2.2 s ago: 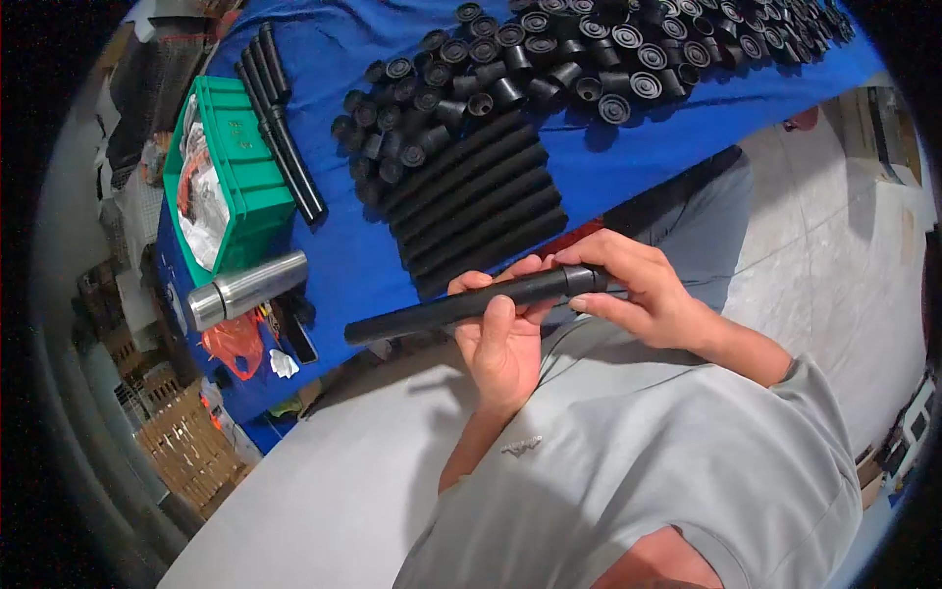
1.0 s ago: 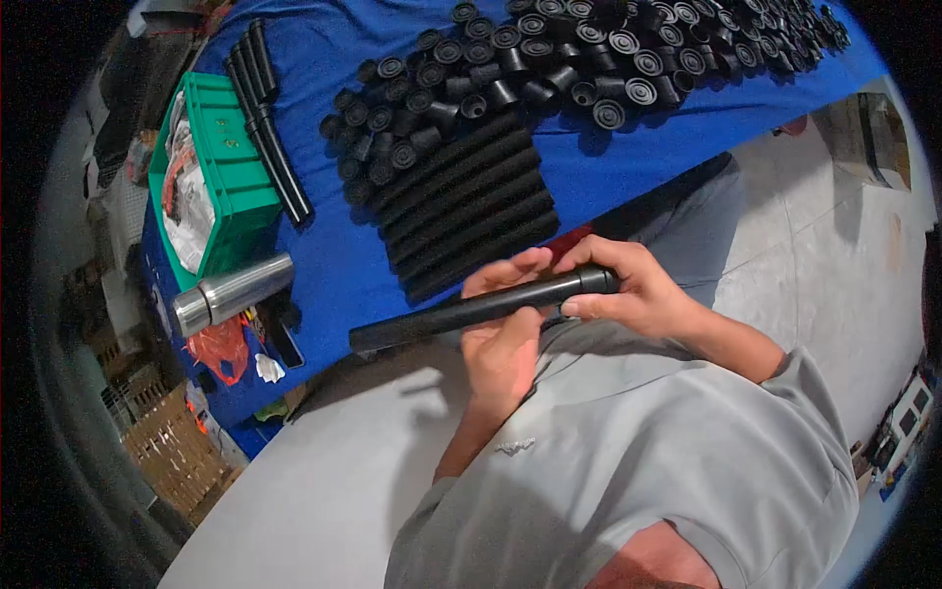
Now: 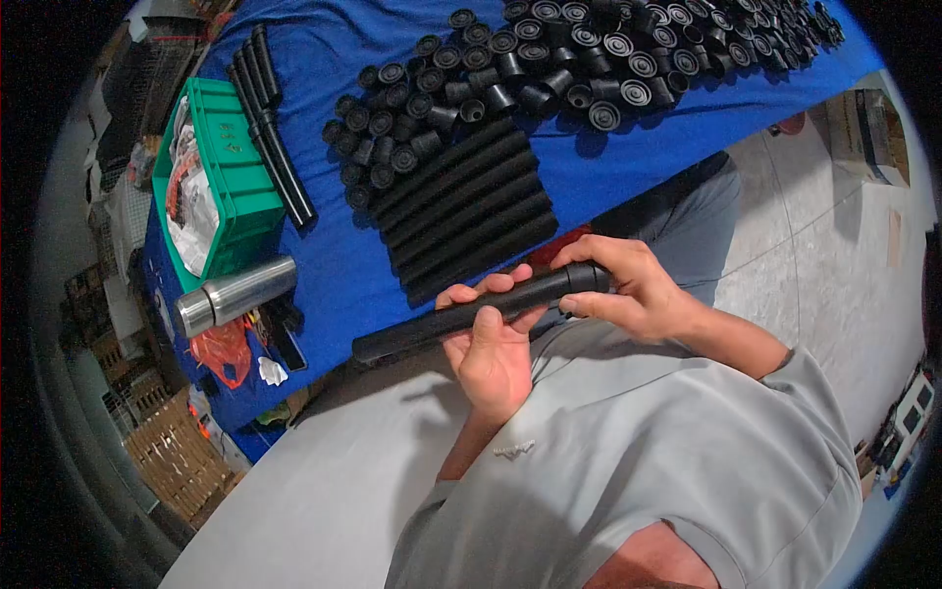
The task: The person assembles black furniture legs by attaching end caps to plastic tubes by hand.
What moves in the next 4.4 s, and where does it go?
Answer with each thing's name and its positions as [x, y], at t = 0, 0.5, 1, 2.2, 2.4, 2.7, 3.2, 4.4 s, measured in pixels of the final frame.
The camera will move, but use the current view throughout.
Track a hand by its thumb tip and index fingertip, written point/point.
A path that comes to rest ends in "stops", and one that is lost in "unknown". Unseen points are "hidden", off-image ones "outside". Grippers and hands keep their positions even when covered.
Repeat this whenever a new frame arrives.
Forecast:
black tube with end cap: [480, 312] [489, 289] [487, 298] [492, 302] [495, 305] [494, 305] [484, 296] [481, 301]
left hand: [489, 314]/[468, 289] [463, 300]/[449, 273] [467, 306]/[456, 282] [480, 307]/[462, 282] [488, 311]/[466, 286] [487, 308]/[464, 283] stops
right hand: [568, 309]/[559, 269] [571, 294]/[566, 252] [575, 305]/[573, 267] [593, 299]/[587, 260] [592, 295]/[586, 265] [594, 296]/[590, 264] [599, 297]/[592, 263] [586, 294]/[580, 262]

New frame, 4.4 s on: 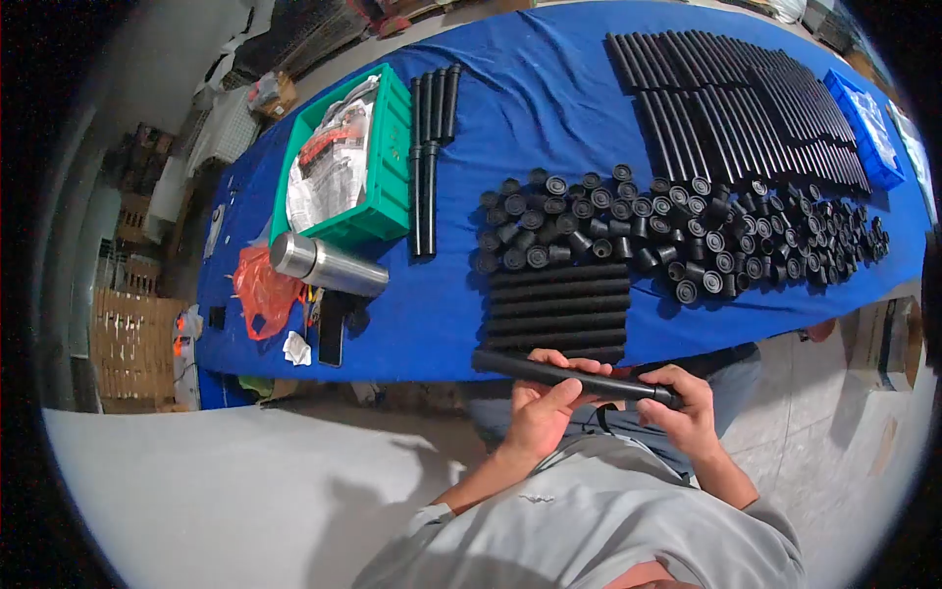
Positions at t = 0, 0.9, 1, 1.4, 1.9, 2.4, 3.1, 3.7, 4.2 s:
black tube with end cap: [578, 380] [580, 379] [581, 381] [598, 384] [615, 379] [439, 200] stops
black round end cap: [486, 262] [486, 262] [486, 262] [486, 262] [486, 262] [486, 262] [486, 262] [486, 262] [456, 258]
left hand: [574, 384]/[563, 360] [563, 378]/[560, 357] [570, 382]/[567, 358] [569, 392]/[571, 364] [602, 403]/[622, 372] [446, 191]/[427, 165] [452, 188]/[440, 168] [479, 252]/[466, 248] [467, 255]/[442, 242]
right hand: [638, 406]/[641, 384] [644, 407]/[643, 379] [647, 402]/[648, 375] [665, 385]/[658, 379] [684, 374]/[678, 347] [711, 370]/[704, 335] [715, 364]/[706, 345] [699, 370]/[689, 357] [691, 376]/[685, 360]

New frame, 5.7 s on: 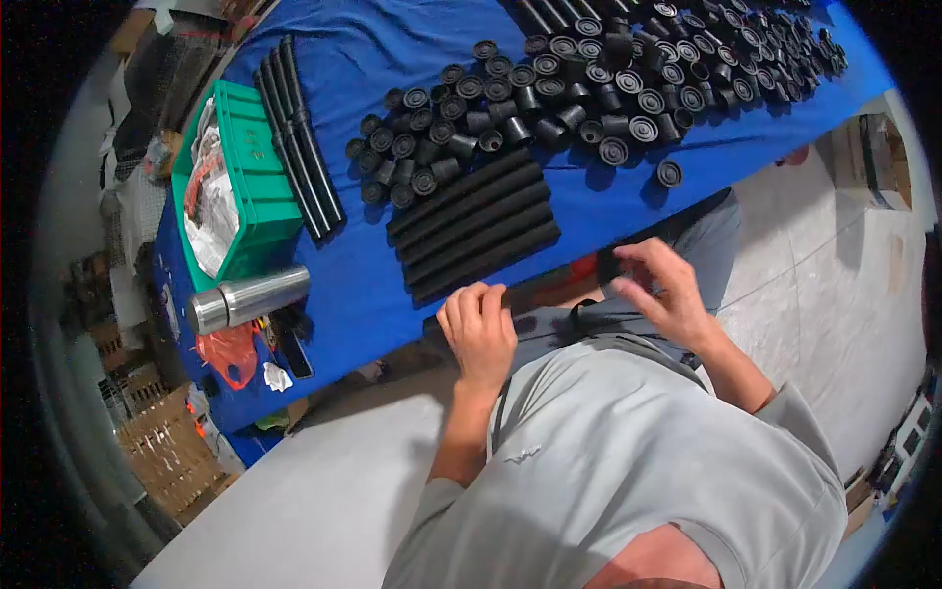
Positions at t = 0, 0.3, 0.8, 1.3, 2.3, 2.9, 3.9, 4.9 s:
black plastic tube: [500, 306] [560, 340] [560, 335] [516, 324] [557, 342] [532, 278] [474, 316] [469, 313]
black round end cap: [670, 174] [670, 174] [670, 174] [670, 174] [670, 174] [670, 174] [596, 292] [576, 298]
left hand: [505, 310]/[501, 282] [546, 367]/[550, 333] [540, 374]/[542, 335] [499, 338]/[488, 318] [553, 377]/[555, 341] [552, 362]/[547, 326] [479, 335]/[465, 295] [502, 310]/[484, 285]
right hand: [620, 289]/[621, 251] [578, 364]/[548, 321] [572, 355]/[556, 323] [574, 349]/[558, 305] [571, 353]/[566, 328] [604, 269]/[589, 273] [597, 320]/[580, 276] [572, 316]/[561, 280]

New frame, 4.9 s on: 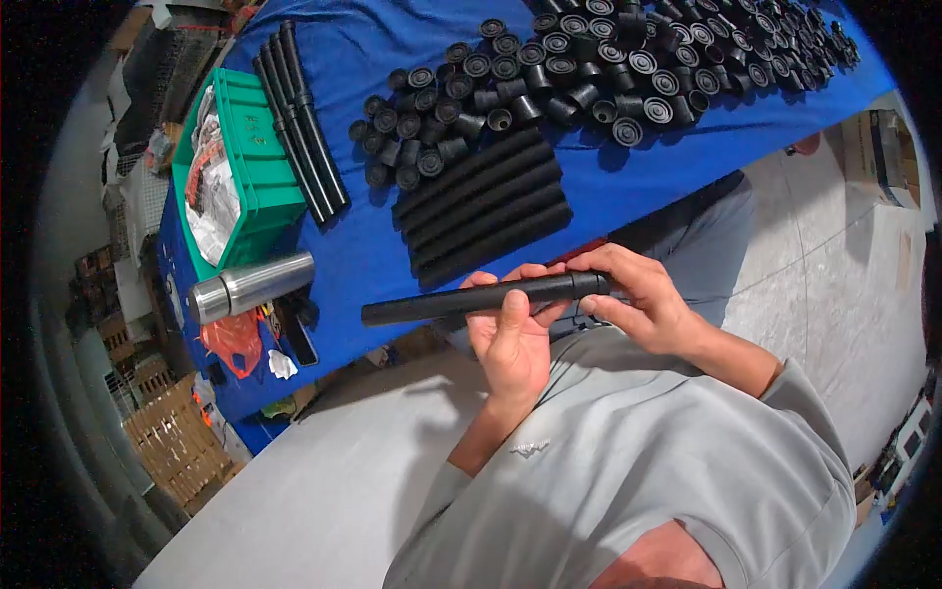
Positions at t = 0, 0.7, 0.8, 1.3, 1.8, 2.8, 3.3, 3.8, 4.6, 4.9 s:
black plastic tube: [478, 299] [488, 299] [493, 297] [497, 296] [494, 301] [505, 289] [504, 289] [502, 294] [511, 291] [510, 293]
black round end cap: [590, 284] [604, 277] [607, 273] [609, 276] [617, 270] [637, 275] [636, 267] [630, 270] [625, 304] [624, 298]
left hand: [512, 296]/[493, 269] [522, 295]/[505, 266] [514, 300]/[494, 264] [482, 304]/[468, 278] [494, 309]/[475, 281] [493, 296]/[481, 268] [493, 293]/[481, 269] [498, 303]/[480, 276] [501, 297]/[488, 270] [493, 295]/[482, 270]
right hand: [585, 303]/[574, 265] [581, 300]/[574, 261] [580, 301]/[574, 271] [581, 300]/[578, 263] [590, 289]/[585, 265] [604, 290]/[604, 253] [605, 302]/[602, 263] [598, 287]/[594, 263] [589, 318]/[588, 280] [594, 322]/[592, 277]

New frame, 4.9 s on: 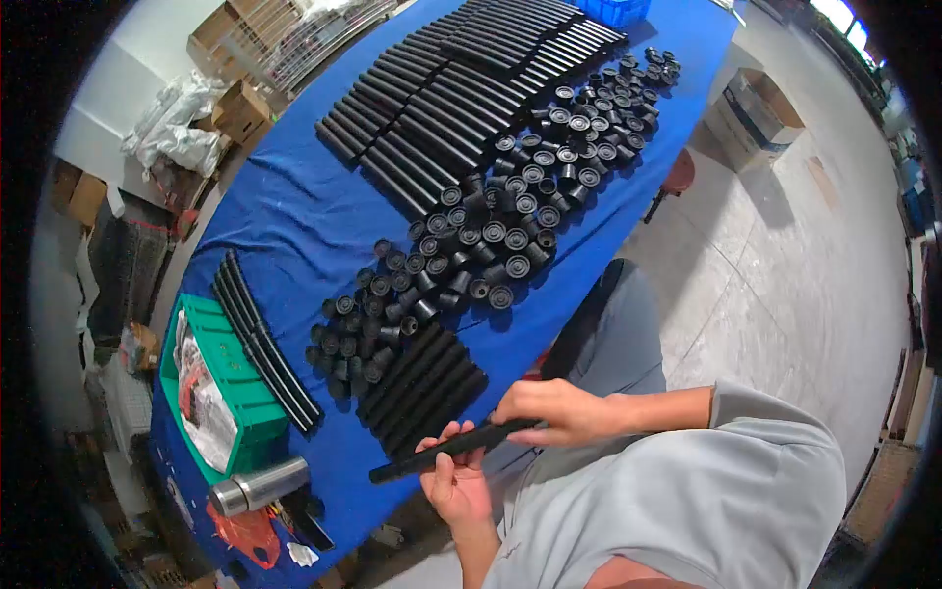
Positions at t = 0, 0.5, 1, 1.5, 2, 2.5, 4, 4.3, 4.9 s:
black plastic tube: [449, 449] [448, 451] [445, 449] [445, 448] [446, 449] [451, 449] [458, 445] [493, 425] [284, 353]
black round end cap: [527, 423] [528, 420] [529, 428] [523, 414] [517, 420] [528, 418] [529, 394] [563, 346] [253, 283]
left hand: [442, 454]/[429, 440] [446, 455]/[431, 442] [441, 453]/[427, 436] [447, 451]/[430, 438] [444, 451]/[435, 439] [449, 455]/[433, 438] [440, 467]/[431, 444] [441, 474]/[431, 452] [295, 358]/[275, 349]
right hand: [512, 447]/[496, 419] [513, 440]/[497, 414] [506, 447]/[492, 420] [509, 437]/[496, 411] [511, 438]/[491, 414] [514, 430]/[502, 409] [519, 408]/[509, 395] [552, 366]/[545, 356] [520, 360]/[527, 349]

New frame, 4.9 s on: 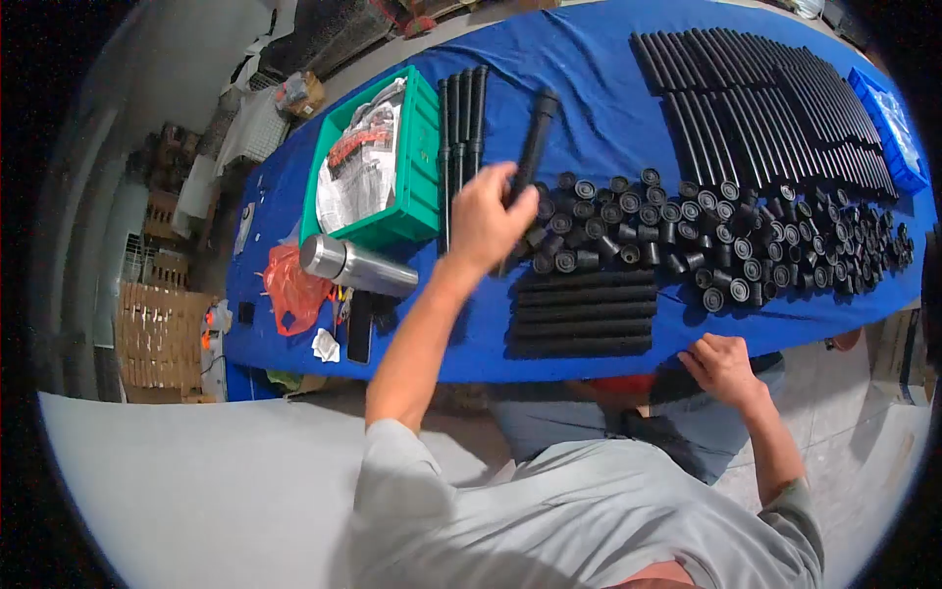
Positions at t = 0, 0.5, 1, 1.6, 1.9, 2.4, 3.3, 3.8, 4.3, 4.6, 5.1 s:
black plastic tube: [521, 183] [501, 105] stops
black round end cap: [546, 105] [506, 62] [496, 66] stops
left hand: [531, 195]/[514, 172] [507, 97]/[498, 81] [498, 96]/[492, 84] [487, 87]/[473, 82] [481, 105]/[450, 103] [498, 110]/[461, 109] [497, 108]/[466, 111] [498, 102]/[463, 107] [444, 152]/[431, 143] [502, 294]/[486, 271] [589, 379]/[584, 354]
right hand: [685, 358]/[699, 356] [684, 347]/[697, 350] [684, 348]/[694, 346] [684, 347]/[696, 348] [684, 344]/[696, 349] [683, 344]/[695, 346] [685, 344]/[696, 346] [686, 349]/[696, 349] [684, 339]/[701, 348] [685, 340]/[702, 348] [698, 351]/[708, 344]

